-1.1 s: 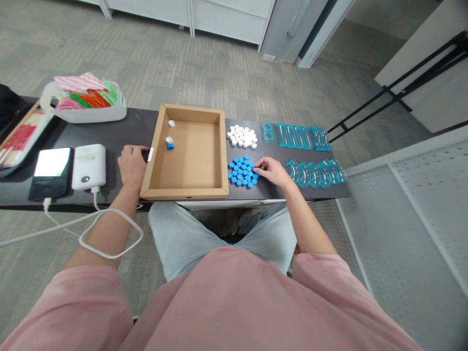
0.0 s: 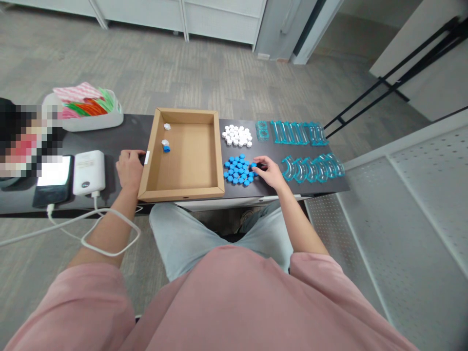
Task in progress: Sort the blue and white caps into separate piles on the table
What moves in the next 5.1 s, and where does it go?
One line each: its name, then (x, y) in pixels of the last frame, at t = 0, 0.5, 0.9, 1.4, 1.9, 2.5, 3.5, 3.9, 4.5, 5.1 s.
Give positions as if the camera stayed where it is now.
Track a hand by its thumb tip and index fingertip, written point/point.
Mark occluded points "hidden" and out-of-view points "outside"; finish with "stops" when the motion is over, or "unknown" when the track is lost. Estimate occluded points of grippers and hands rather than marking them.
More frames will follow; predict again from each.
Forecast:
blue cap: (167, 148) (167, 148) (167, 148) (166, 149) (222, 146) hidden hidden hidden hidden hidden
white cap: (165, 142) (165, 142) (165, 142) (165, 142) (165, 142) (165, 142) (221, 144) (257, 148) (240, 135) hidden
right hand: (252, 168)/(253, 162) (255, 168)/(255, 167) (249, 157)/(247, 155) (167, 150)/(166, 149) (221, 152)/(218, 147) (255, 158)/(250, 150) (220, 147)/(218, 145) (256, 151)/(258, 148) (238, 139)/(237, 134) (170, 142)/(166, 140)

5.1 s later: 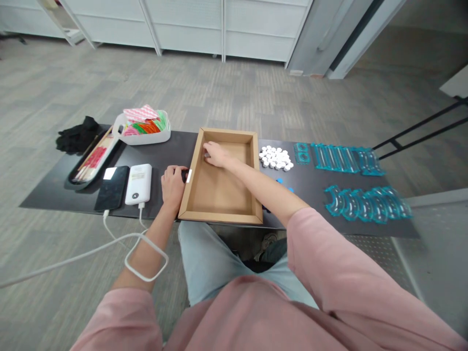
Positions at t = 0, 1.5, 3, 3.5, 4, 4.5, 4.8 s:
left hand: (184, 175)/(190, 168) (173, 170)/(178, 167) (251, 267)/(254, 258) (246, 285)/(246, 278) (239, 274)/(239, 266) (234, 265)/(232, 257) (232, 262)/(230, 254)
right hand: (207, 159)/(203, 156) (278, 186)/(274, 176) (297, 197)/(300, 204) (304, 199)/(307, 207) (294, 201)/(300, 209) (298, 196)/(295, 191) (270, 214)/(281, 179)

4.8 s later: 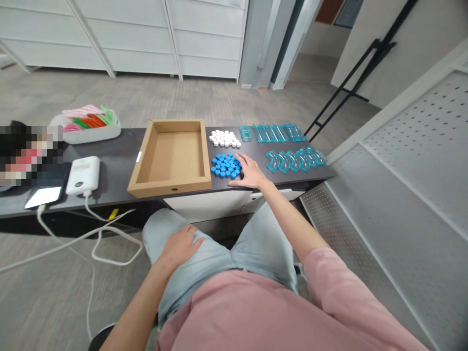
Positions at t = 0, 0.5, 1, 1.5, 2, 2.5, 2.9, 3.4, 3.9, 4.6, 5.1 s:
handful of blue caps: (235, 166) (235, 167) (238, 165) (242, 165) (247, 158) (211, 162) (172, 167) (166, 166) stops
left hand: (200, 237)/(199, 234) (199, 238)/(198, 232) (200, 239)/(199, 233) (202, 238)/(201, 231) (202, 238)/(201, 230) (204, 237)/(204, 231) stops
right hand: (227, 184)/(231, 155) (230, 174)/(231, 162) (234, 168)/(234, 162) (235, 167)/(237, 162) (238, 158)/(241, 157) unknown

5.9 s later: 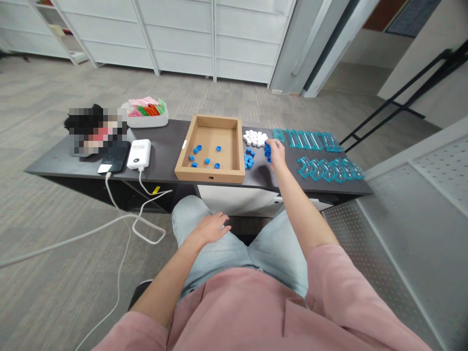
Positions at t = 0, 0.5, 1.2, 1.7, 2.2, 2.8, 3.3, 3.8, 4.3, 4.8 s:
handful of blue caps: (268, 151) (216, 160) hidden hidden hidden hidden hidden hidden hidden hidden
handful of blue caps: (249, 158) (249, 158) (250, 158) (247, 163) (250, 164) (260, 152) (219, 148) (213, 153) (213, 153) hidden
blue cap: hidden hidden hidden hidden hidden (251, 152) (251, 152) (251, 152) (251, 142) (240, 141)
right hand: (264, 138)/(267, 144) (211, 145)/(215, 145) (245, 167)/(244, 149) (242, 168)/(241, 161) (244, 166)/(244, 163) (251, 150)/(254, 151) (211, 145)/(212, 144) (218, 150)/(214, 147) (249, 141)/(244, 138) (239, 141)/(240, 136)

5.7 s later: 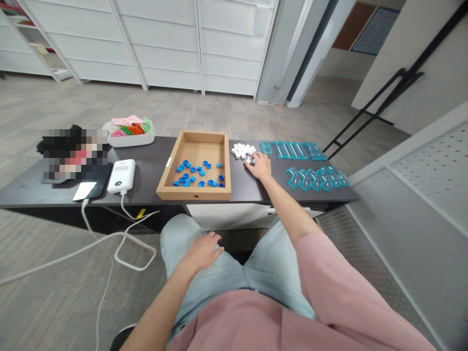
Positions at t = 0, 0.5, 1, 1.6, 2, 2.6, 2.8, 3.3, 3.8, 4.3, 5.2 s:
handful of white caps: (251, 159) (252, 161) (212, 149) (197, 171) (197, 171) (197, 171) (197, 171) (197, 171) hidden hidden hidden
handful of white caps: hidden hidden hidden (244, 152) (244, 155) (245, 159) (246, 161) (220, 142) (193, 171) (193, 171) hidden
handful of white caps: hidden hidden hidden hidden hidden hidden (235, 151) (235, 151) (235, 151) (235, 153) (238, 162)
right hand: (245, 163)/(248, 157) (247, 164)/(247, 163) (204, 148)/(205, 148) (237, 157)/(242, 146) (236, 159)/(242, 151) (241, 161)/(239, 159) (241, 162)/(241, 161) (211, 136)/(212, 142) (230, 141)/(230, 141) (230, 158)/(230, 152) (235, 164)/(235, 163)

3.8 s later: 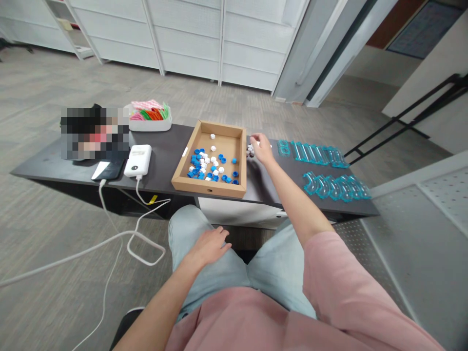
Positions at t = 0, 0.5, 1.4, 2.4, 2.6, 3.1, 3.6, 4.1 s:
handful of white caps: (252, 150) (251, 150) (253, 160) (215, 166) (215, 166) hidden hidden hidden
handful of white caps: hidden hidden (262, 145) (262, 145) (262, 145) (258, 147) (250, 148) (251, 154)
right hand: (248, 137)/(247, 137) (244, 155)/(245, 148) (249, 162)/(250, 161) (223, 139)/(221, 142) (247, 154)/(243, 149) (245, 166)/(251, 148) (244, 155)/(247, 140) (249, 155)/(250, 154)

